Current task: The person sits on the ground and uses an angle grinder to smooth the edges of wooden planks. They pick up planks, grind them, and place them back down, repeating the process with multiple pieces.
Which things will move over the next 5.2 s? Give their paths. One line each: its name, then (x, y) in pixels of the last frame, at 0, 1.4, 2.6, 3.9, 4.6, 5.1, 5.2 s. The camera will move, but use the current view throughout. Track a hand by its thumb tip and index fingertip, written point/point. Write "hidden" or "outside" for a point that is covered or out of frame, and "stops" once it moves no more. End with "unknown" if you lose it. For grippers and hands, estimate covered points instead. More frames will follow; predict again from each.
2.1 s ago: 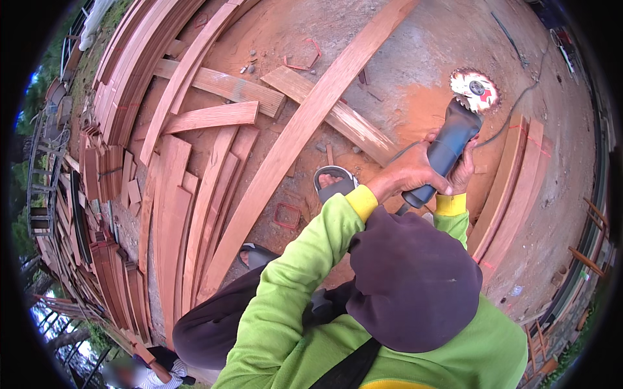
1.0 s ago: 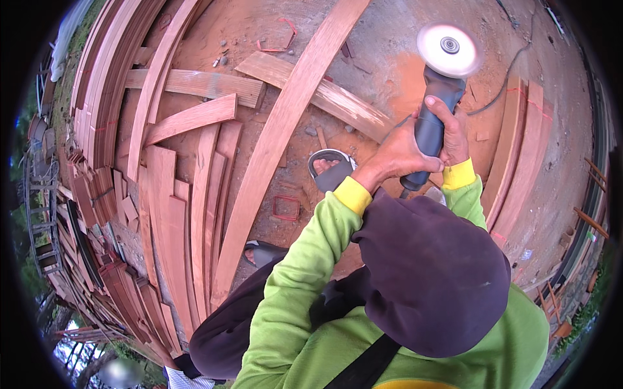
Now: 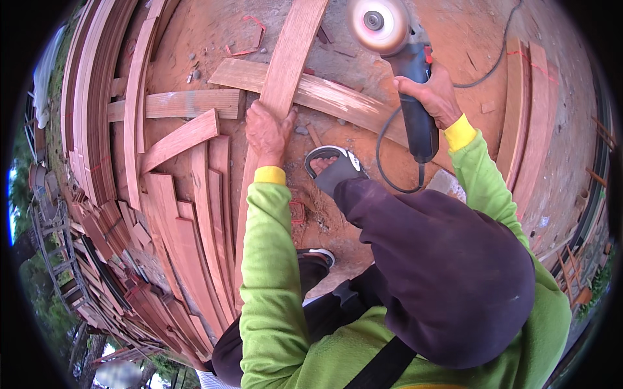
angle grinder: (409, 73) (363, 36) (359, 37) (352, 37) stops
long reddish wooden plank: (261, 151) (257, 162) (256, 161) (254, 165) (253, 169) stops
right hand: (395, 79)/(404, 66) (372, 59)/(373, 31) (369, 59)/(370, 31) (369, 57)/(365, 31) (369, 57)/(367, 31) stops

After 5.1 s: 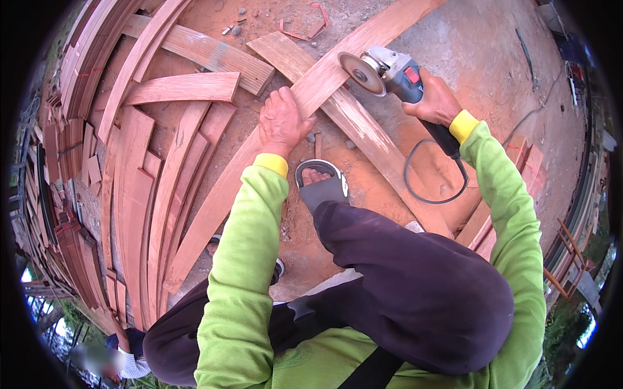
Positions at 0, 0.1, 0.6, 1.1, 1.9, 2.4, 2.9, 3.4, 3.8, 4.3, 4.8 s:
angle grinder: (405, 80) (403, 78) (403, 77) (403, 77) (400, 74) (399, 71) (397, 69) (395, 67) (395, 65) (393, 63) (386, 55)
right hand: (407, 104)/(419, 82) (407, 103)/(418, 82) (408, 102)/(416, 76) (406, 101)/(417, 79) (405, 100)/(411, 73) (404, 96)/(413, 73) (403, 95)/(411, 71) (401, 91)/(407, 67) (400, 89)/(409, 65) (398, 87)/(405, 64) (394, 81)/(400, 58)

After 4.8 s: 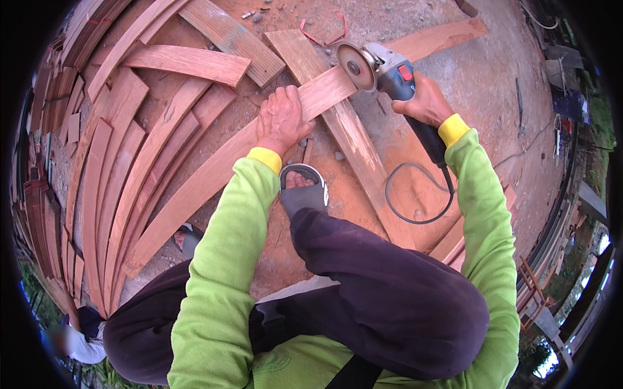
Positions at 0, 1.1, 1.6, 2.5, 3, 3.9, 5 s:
angle grinder: (395, 79) (401, 91) (400, 89) (394, 80) (394, 82) (399, 92) (395, 86)
right hand: (397, 105)/(406, 84) (404, 115)/(412, 95) (402, 114)/(412, 95) (397, 107)/(409, 89) (397, 107)/(409, 89) (401, 117)/(412, 97) (396, 109)/(407, 91)

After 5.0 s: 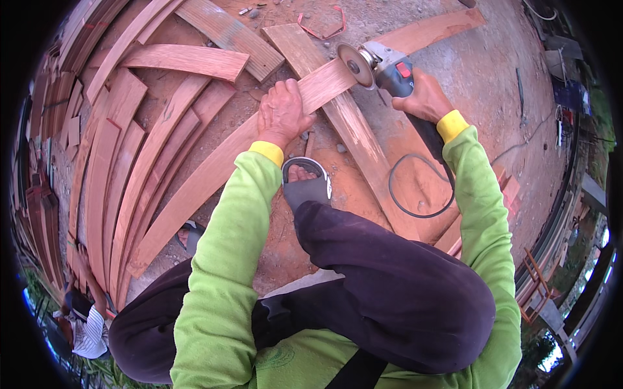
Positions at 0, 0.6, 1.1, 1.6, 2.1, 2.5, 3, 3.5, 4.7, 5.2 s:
angle grinder: (395, 77) (391, 71) (389, 66) (390, 68) (396, 79) (407, 89) (426, 100) (452, 119) (468, 139) (457, 134)
long reddish wooden plank: (237, 145) (237, 145) (237, 145) (235, 144) (235, 144) (232, 144) (223, 138) (230, 128) (230, 152) (230, 152)
left hand: (310, 115)/(293, 90) (309, 115)/(292, 90) (309, 115)/(293, 91) (310, 114)/(292, 90) (309, 114)/(292, 89) (308, 114)/(290, 91) (302, 115)/(285, 92) (323, 107)/(307, 62) (380, 116)/(373, 89) (425, 189)/(421, 162)
right hand: (397, 100)/(407, 82) (396, 98)/(407, 78) (394, 93)/(403, 73) (395, 95)/(406, 78) (398, 104)/(410, 86) (406, 114)/(417, 95) (419, 123)/(433, 107) (440, 131)/(452, 123) (459, 136)/(459, 135) (462, 135)/(445, 129)

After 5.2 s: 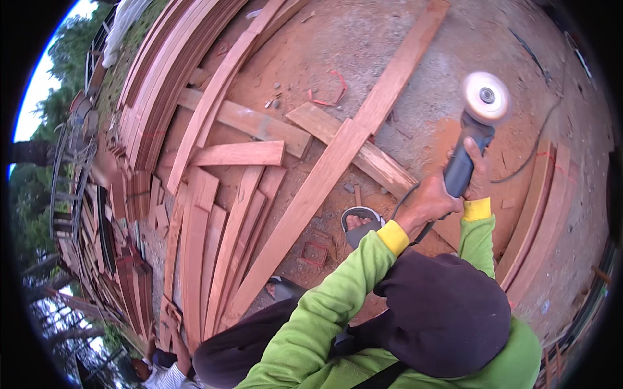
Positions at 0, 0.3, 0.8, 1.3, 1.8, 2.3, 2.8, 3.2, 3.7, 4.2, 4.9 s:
angle grinder: (472, 141) (473, 154) (461, 147) (461, 148) (467, 150) (471, 123) stops
long reddish wooden plank: (300, 209) (300, 209) (300, 209) (300, 209) (300, 209) (315, 198) (312, 197) (314, 197) (310, 205) (323, 150) (312, 84)
left hand: (460, 205)/(453, 181) (463, 216)/(450, 185) (464, 206)/(450, 180) (463, 205)/(441, 175) (441, 218)/(420, 178) (315, 222)/(285, 204) (308, 229)/(287, 210) (308, 229)/(290, 215) (305, 234)/(286, 219) (310, 208)/(291, 188) (282, 214)/(252, 180)
right hand: (474, 140)/(463, 141) (497, 148)/(465, 136) (483, 137)/(450, 131) (469, 136)/(448, 138) (456, 152)/(455, 153) (462, 122)/(459, 124) (459, 117)/(458, 120) (458, 119)/(461, 126) (459, 120)/(469, 135) (351, 220)/(357, 202) (291, 121)/(287, 108)

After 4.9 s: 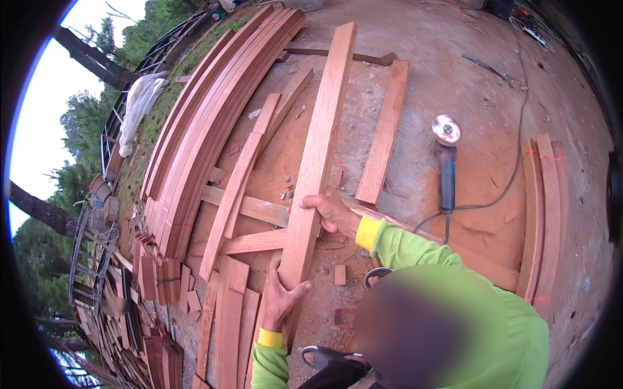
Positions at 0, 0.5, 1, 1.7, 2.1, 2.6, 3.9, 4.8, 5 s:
long reddish wooden plank: (313, 170) (310, 184) (313, 202) (295, 146) (285, 154) (268, 177) stops
shorter reddish wooden plank piece: (386, 128) (386, 128) (386, 128) (386, 128) (386, 128) (387, 133) (382, 197) (247, 280) (269, 283)
left hand: (309, 280)/(279, 257) (304, 331)/(282, 311) (312, 299)/(275, 271) (275, 229)/(257, 214) (270, 221)/(249, 204) (268, 266)/(251, 264) (392, 247)/(371, 239) (267, 274)/(273, 268) (292, 276)/(298, 273)
right hand: (303, 203)/(299, 192) (318, 147)/(308, 146) (330, 146)/(321, 146) (334, 146)/(332, 150) (378, 161)/(376, 165) (387, 177)/(392, 177) (380, 270)/(386, 263) (375, 277)/(350, 258) (394, 275)/(369, 255)

